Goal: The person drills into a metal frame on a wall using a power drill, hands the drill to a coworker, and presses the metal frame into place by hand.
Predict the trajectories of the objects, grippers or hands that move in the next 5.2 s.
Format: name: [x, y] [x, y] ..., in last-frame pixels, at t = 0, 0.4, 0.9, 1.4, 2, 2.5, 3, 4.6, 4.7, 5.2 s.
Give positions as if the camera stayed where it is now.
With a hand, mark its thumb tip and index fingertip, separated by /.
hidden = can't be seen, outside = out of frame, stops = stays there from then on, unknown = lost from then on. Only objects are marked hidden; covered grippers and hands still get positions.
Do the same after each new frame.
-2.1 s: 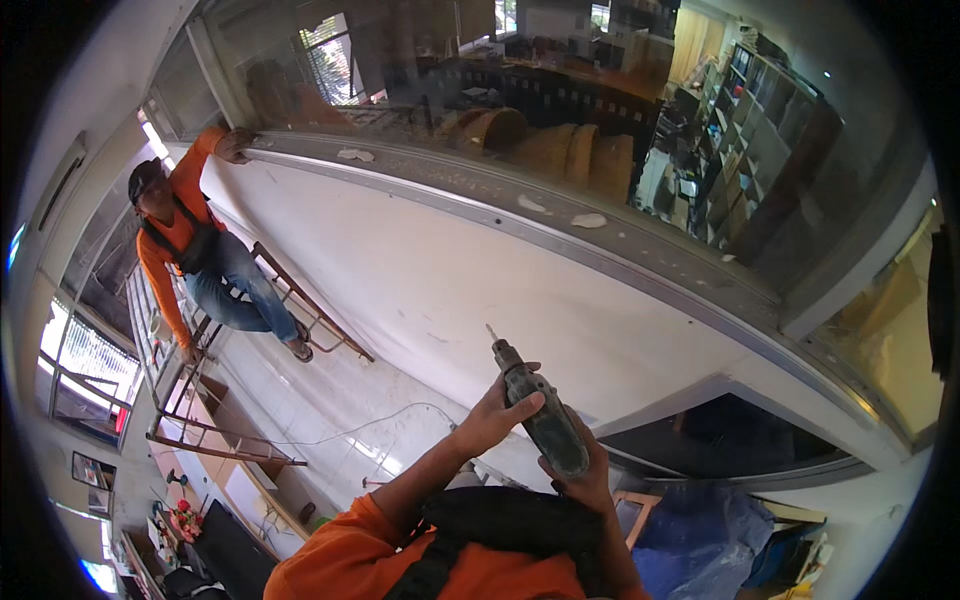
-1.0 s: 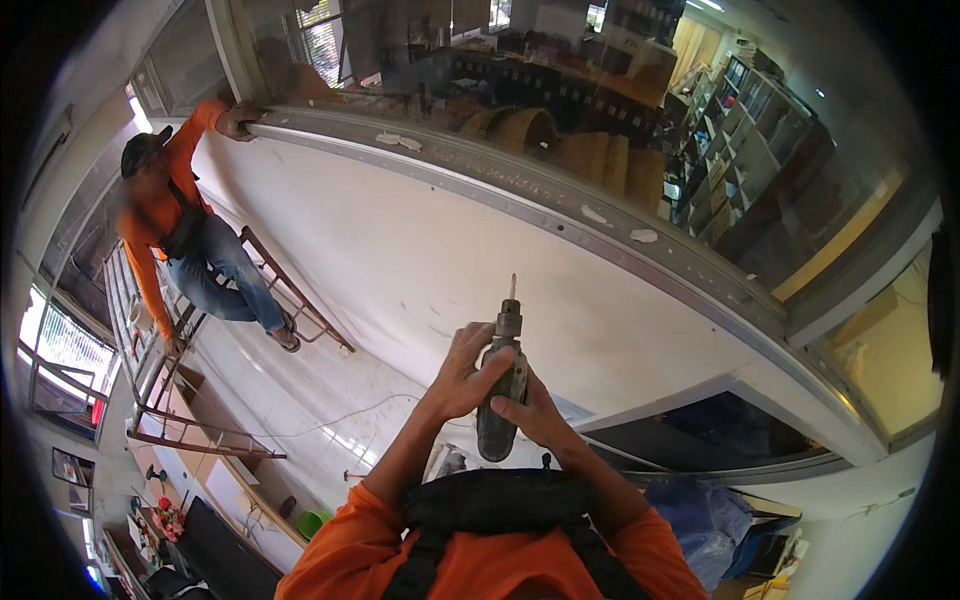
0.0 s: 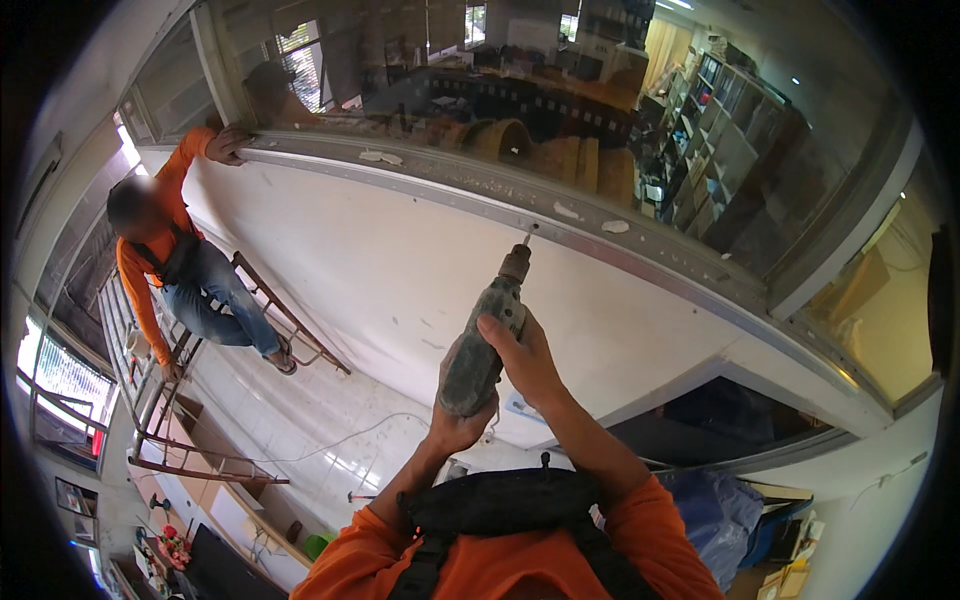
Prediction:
gray-green power drill: [483, 342] [484, 343] [485, 344] [485, 343] [485, 345] [480, 342] [472, 346] [467, 355] stops
left hand: [491, 402]/[474, 351] [492, 400]/[471, 347] [495, 392]/[475, 375] [498, 392]/[488, 375] [499, 395]/[489, 376] [485, 388]/[465, 355] [488, 403]/[454, 356] [470, 403]/[464, 385] stops
right hand: [483, 318]/[487, 319] [484, 317]/[488, 319] [489, 315]/[489, 320] [490, 314]/[487, 317] [491, 313]/[486, 318] [583, 296]/[594, 275] [679, 248]/[687, 246] [681, 248]/[685, 258] [682, 248]/[686, 258] [575, 282]/[579, 286]

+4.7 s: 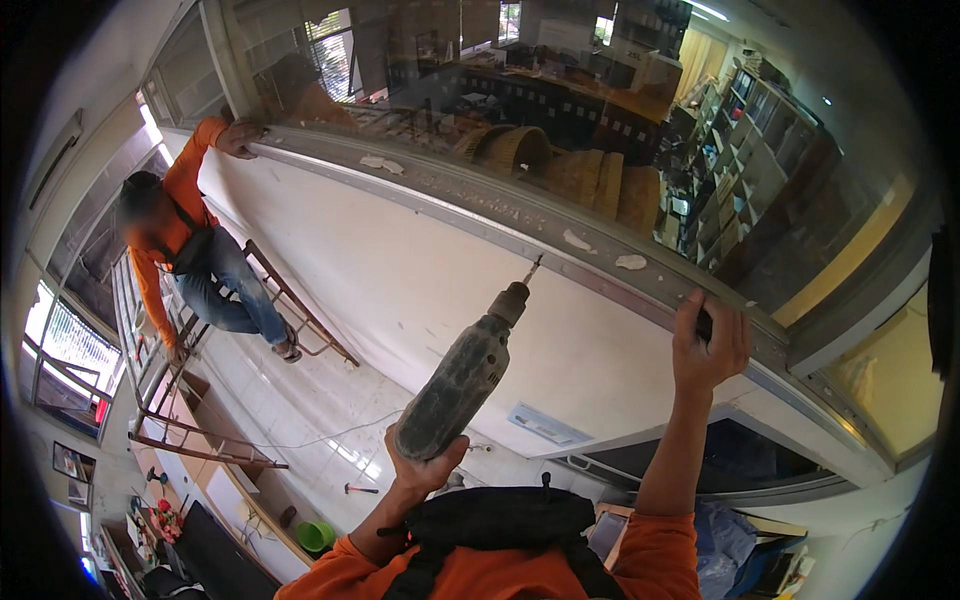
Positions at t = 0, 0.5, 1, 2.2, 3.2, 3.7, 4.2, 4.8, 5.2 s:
right hand: [703, 291]/[706, 302] [581, 319]/[585, 322] [556, 264]/[532, 267] [543, 260]/[532, 264] [544, 262]/[530, 265] [546, 261]/[532, 266] [542, 262]/[532, 264] [602, 301]/[617, 276] [623, 304]/[636, 276]

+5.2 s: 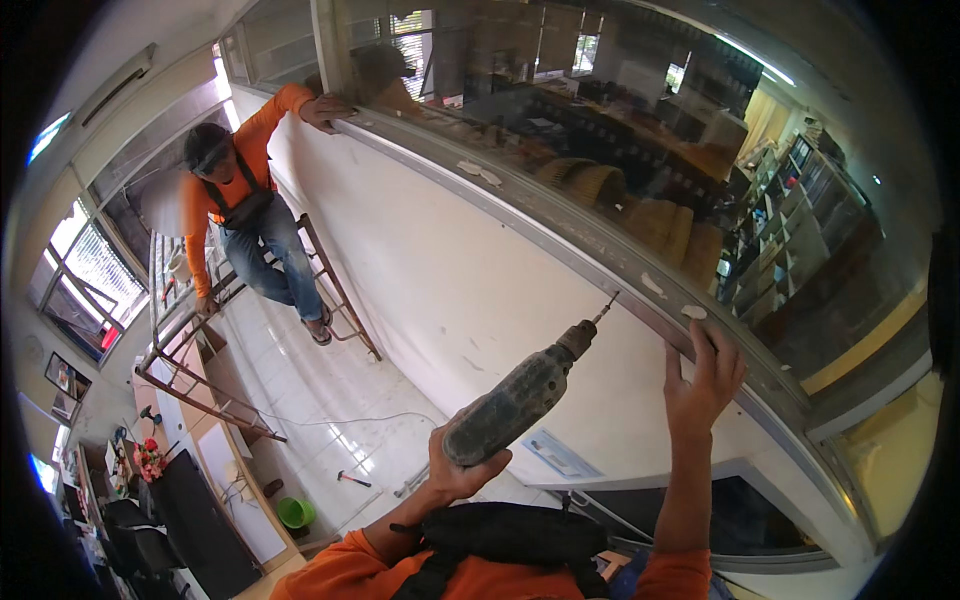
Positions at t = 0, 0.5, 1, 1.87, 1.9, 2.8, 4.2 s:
gray-green power drill: [513, 402] [513, 408] [509, 405] [505, 404] [505, 404] [504, 403] [496, 414]
left hand: [506, 456]/[493, 408] [506, 459]/[492, 407] [492, 448]/[495, 427] [495, 450]/[491, 418] [494, 448]/[494, 421] [498, 453]/[488, 422] [485, 466]/[486, 438]
right hand: [675, 349]/[694, 325] [684, 352]/[699, 328] [603, 329]/[598, 320] [610, 298]/[596, 301] [610, 298]/[596, 301] [611, 298]/[594, 300] [683, 359]/[707, 344]

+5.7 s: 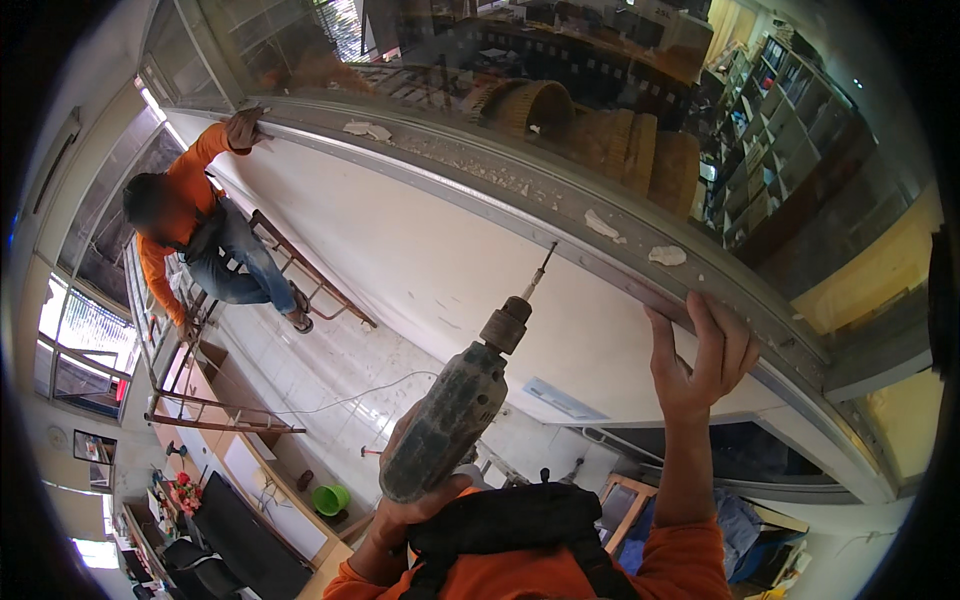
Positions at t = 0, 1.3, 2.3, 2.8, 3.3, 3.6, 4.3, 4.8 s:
gray-green power drill: [449, 418] [441, 429] [445, 447] [445, 447] [452, 436] [449, 423] [412, 423] [430, 443]
left hand: [460, 481]/[445, 433] [436, 476]/[435, 445] [455, 498]/[415, 431] [457, 497]/[416, 428] [465, 485]/[422, 422] [457, 475]/[430, 416] [417, 479]/[419, 437] [430, 497]/[434, 459]
right hand: [656, 311]/[691, 296] [656, 316]/[691, 298] [660, 331]/[693, 314] [661, 335]/[696, 313] [662, 339]/[694, 318] [663, 328]/[692, 310] [677, 308]/[703, 284] [612, 278]/[623, 239]

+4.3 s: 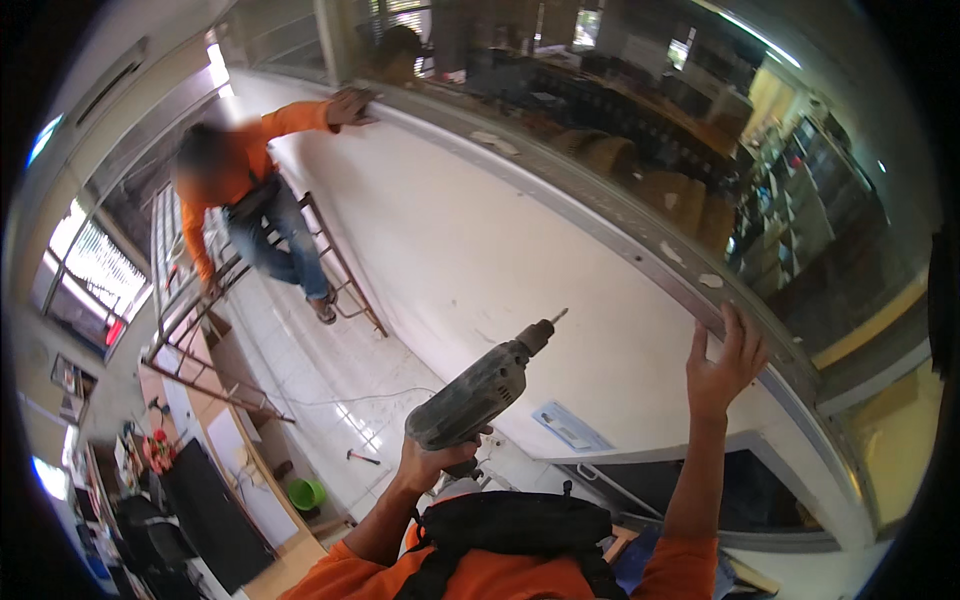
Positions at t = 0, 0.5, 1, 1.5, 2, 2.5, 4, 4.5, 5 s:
gray-green power drill: [475, 396] [481, 422] [477, 424] [483, 422] [503, 415] [537, 422] [596, 449] [671, 524] [668, 536]
left hand: [472, 449]/[478, 411] [472, 473]/[481, 439] [470, 473]/[480, 441] [473, 473]/[486, 441] [482, 462]/[498, 433] [513, 453]/[525, 440] [602, 402]/[601, 413] [781, 351]/[777, 339] [784, 369]/[780, 357]
right hand: [703, 324]/[725, 303] [660, 293]/[674, 263] [659, 287]/[671, 256] [702, 325]/[723, 302] [722, 344]/[745, 325] [658, 418]/[687, 408] [576, 480]/[593, 459] [636, 545]/[649, 520] [639, 553]/[653, 528]

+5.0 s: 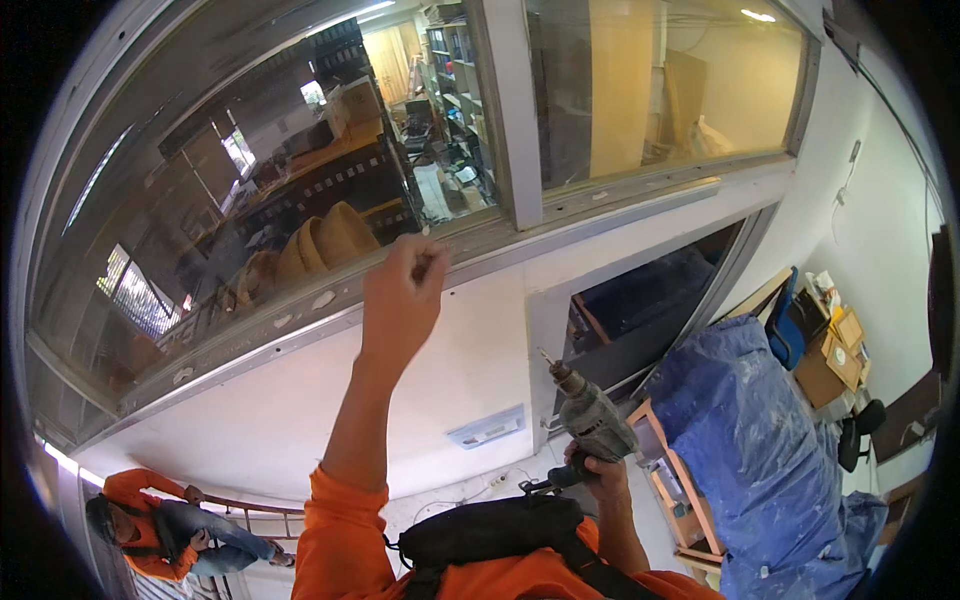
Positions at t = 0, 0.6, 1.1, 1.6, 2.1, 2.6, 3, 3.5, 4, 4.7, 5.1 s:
gray-green power drill: [595, 423] [512, 441] [493, 453] [493, 455] [498, 457] [551, 423] [580, 406] [618, 404] [660, 503] [644, 444] [655, 364]
small black screw: hidden [413, 395] [391, 420] [389, 424] [393, 422] [452, 381] [518, 332] [598, 267] [724, 357] [666, 339] [635, 274]
left hand: [441, 261]/[432, 258] [399, 406]/[403, 401] [380, 418]/[385, 409] [380, 420]/[380, 409] [388, 422]/[386, 409] [448, 361]/[450, 341] [508, 333]/[514, 317] [413, 299]/[391, 269] [417, 301]/[398, 280] [421, 301]/[397, 272] [370, 296]/[365, 294]
right hand: [587, 462]/[581, 431] [522, 480]/[517, 453] [507, 489]/[500, 459] [506, 488]/[501, 458] [511, 490]/[506, 460] [542, 461]/[539, 424] [574, 453]/[568, 412] [599, 462]/[586, 431] [612, 552]/[629, 512] [611, 491]/[616, 456] [639, 412]/[627, 383]

